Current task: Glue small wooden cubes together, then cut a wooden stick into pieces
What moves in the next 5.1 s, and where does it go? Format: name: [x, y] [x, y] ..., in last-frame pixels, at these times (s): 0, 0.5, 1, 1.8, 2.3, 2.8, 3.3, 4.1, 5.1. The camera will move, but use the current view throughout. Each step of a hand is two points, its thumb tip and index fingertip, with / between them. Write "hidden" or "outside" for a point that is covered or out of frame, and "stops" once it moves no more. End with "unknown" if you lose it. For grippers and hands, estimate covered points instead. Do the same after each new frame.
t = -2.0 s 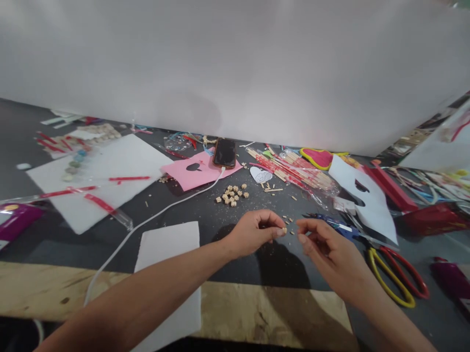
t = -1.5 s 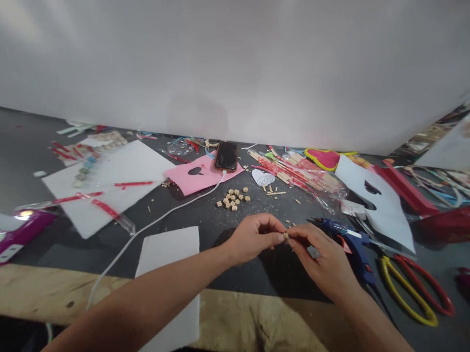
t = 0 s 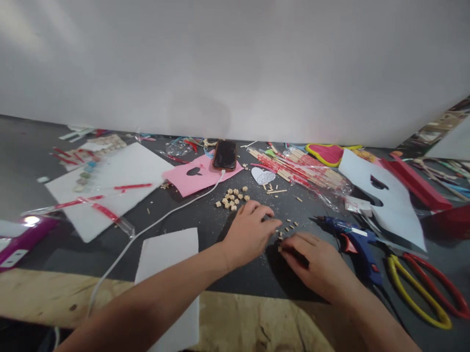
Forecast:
blue hot glue gun: [355, 239] [355, 239] [355, 239] [348, 249] [393, 266] [334, 268] [333, 269] [333, 271] [335, 274]
tiny wooden stick piece: hidden [279, 234] hidden hidden [280, 224] [278, 227] [279, 228] stops
left hand: [273, 229]/[282, 226] [275, 231]/[278, 234] [266, 228]/[272, 231] [276, 228]/[283, 229] [275, 227]/[280, 225] [278, 230]/[279, 224] [279, 232]/[278, 224] [279, 232]/[278, 228] [278, 232]/[277, 228]
right hand: [287, 250]/[282, 251] [284, 253]/[280, 252] [348, 268]/[338, 252] [378, 276]/[379, 267] [370, 277]/[366, 267] [326, 281]/[313, 274] [323, 282]/[312, 281] [324, 281]/[314, 287] [325, 285]/[314, 288]

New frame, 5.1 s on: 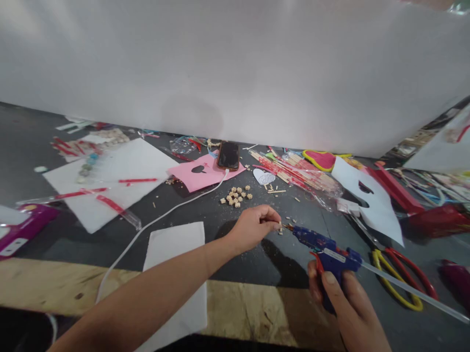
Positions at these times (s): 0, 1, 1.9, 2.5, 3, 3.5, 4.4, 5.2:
blue hot glue gun: [332, 257] [342, 240] [349, 234] stops
tiny wooden stick piece: [281, 226] [282, 225] [285, 227] [287, 233] hidden hidden hidden hidden
left hand: [280, 226]/[279, 223] [281, 226]/[281, 222] [284, 229]/[284, 225] [284, 232]/[286, 232] [284, 234]/[287, 234] [284, 233]/[288, 235] [285, 234]/[288, 235] [292, 232]/[284, 220]
right hand: [323, 270]/[312, 274] [350, 240]/[354, 246] [296, 229]/[290, 228] [293, 235]/[285, 236] [292, 236]/[286, 239] [291, 236]/[286, 241] [292, 236]/[284, 235] [295, 235]/[285, 229]

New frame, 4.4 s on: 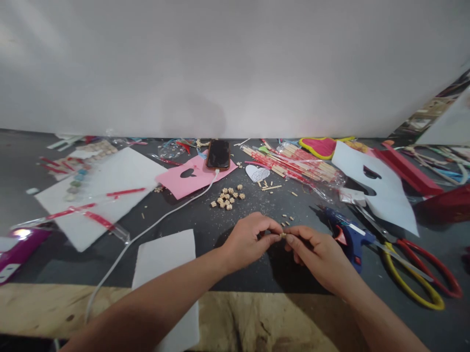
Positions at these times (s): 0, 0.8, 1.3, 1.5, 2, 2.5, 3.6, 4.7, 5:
left hand: [279, 235]/[282, 235] [285, 234]/[277, 219] [284, 232]/[276, 215] stops
right hand: [287, 236]/[279, 235] [289, 236]/[278, 229] [287, 238]/[277, 228] [289, 238]/[282, 224] [288, 240]/[283, 237] [285, 241]/[277, 230] [284, 241]/[278, 235] [286, 238]/[282, 239] [287, 236]/[283, 236]

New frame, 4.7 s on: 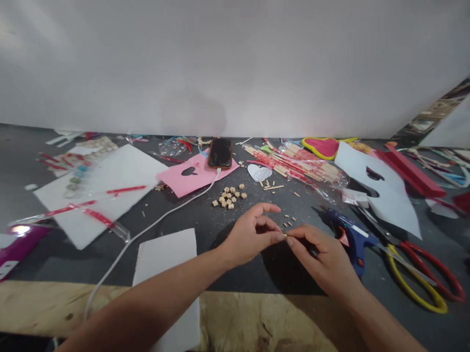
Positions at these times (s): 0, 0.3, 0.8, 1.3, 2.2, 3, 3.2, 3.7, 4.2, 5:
small glued wooden block: [285, 236] [286, 235] [286, 233] [286, 233] [279, 224] [281, 234] [278, 236] [272, 242] stops
left hand: [287, 237]/[279, 212] [287, 238]/[280, 214] [287, 236]/[284, 233] [286, 235]/[284, 234] [279, 225]/[277, 226] [277, 234]/[282, 236] [278, 245]/[286, 248] [267, 225]/[277, 225] [267, 222]/[276, 212] [263, 220]/[276, 218]
right hand: [289, 239]/[285, 240] [290, 237]/[286, 237] [289, 237]/[286, 237] [290, 237]/[286, 237] [325, 221]/[320, 239] unknown

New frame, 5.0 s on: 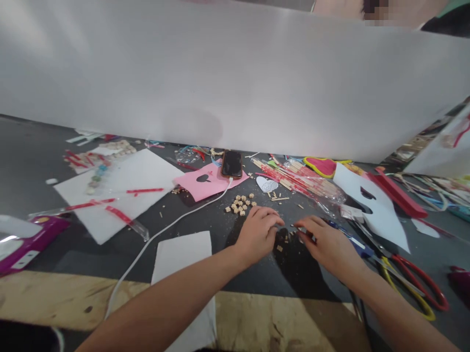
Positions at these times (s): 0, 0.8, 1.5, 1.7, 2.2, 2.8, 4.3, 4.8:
blue hot glue gun: [351, 242] [351, 242] [351, 242] [360, 251] [355, 255] [349, 260] [344, 261] [344, 262]
left hand: [274, 227]/[285, 226] [289, 231]/[293, 235] [288, 234]/[289, 236] [288, 237]/[289, 238] [287, 236]/[289, 237] [289, 234]/[289, 230] stops
right hand: [302, 231]/[296, 230] [298, 232]/[291, 231] [353, 261]/[367, 268] [347, 258]/[366, 273] unknown

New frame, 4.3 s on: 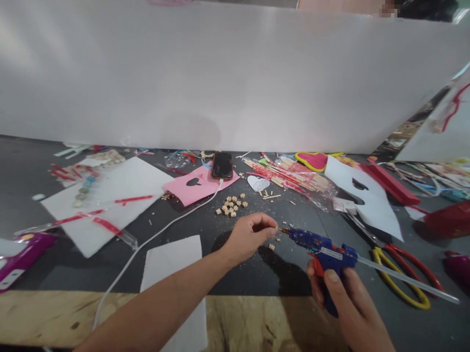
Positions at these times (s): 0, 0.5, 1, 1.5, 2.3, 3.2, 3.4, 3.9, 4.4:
blue hot glue gun: [330, 255] [330, 256] [329, 257] [328, 257] [349, 236] [338, 229] stops
small glued wooden block: [272, 246] [272, 246] [272, 246] [272, 246] [272, 246] [270, 247] [275, 244] [286, 235] [287, 237]
left hand: [279, 231]/[277, 228] [280, 233]/[277, 229] [280, 234]/[276, 230] [280, 234]/[276, 229] [275, 229]/[274, 226] [272, 227]/[273, 222] [273, 226]/[273, 223] [275, 232]/[278, 230] [280, 238]/[283, 238]
right hand: [324, 269]/[316, 269] [325, 268]/[315, 272] [324, 269]/[314, 274] [323, 270]/[314, 274] [348, 242]/[350, 239] [274, 249]/[274, 248] [275, 245]/[274, 247] [286, 239]/[283, 232] [288, 241]/[284, 236]

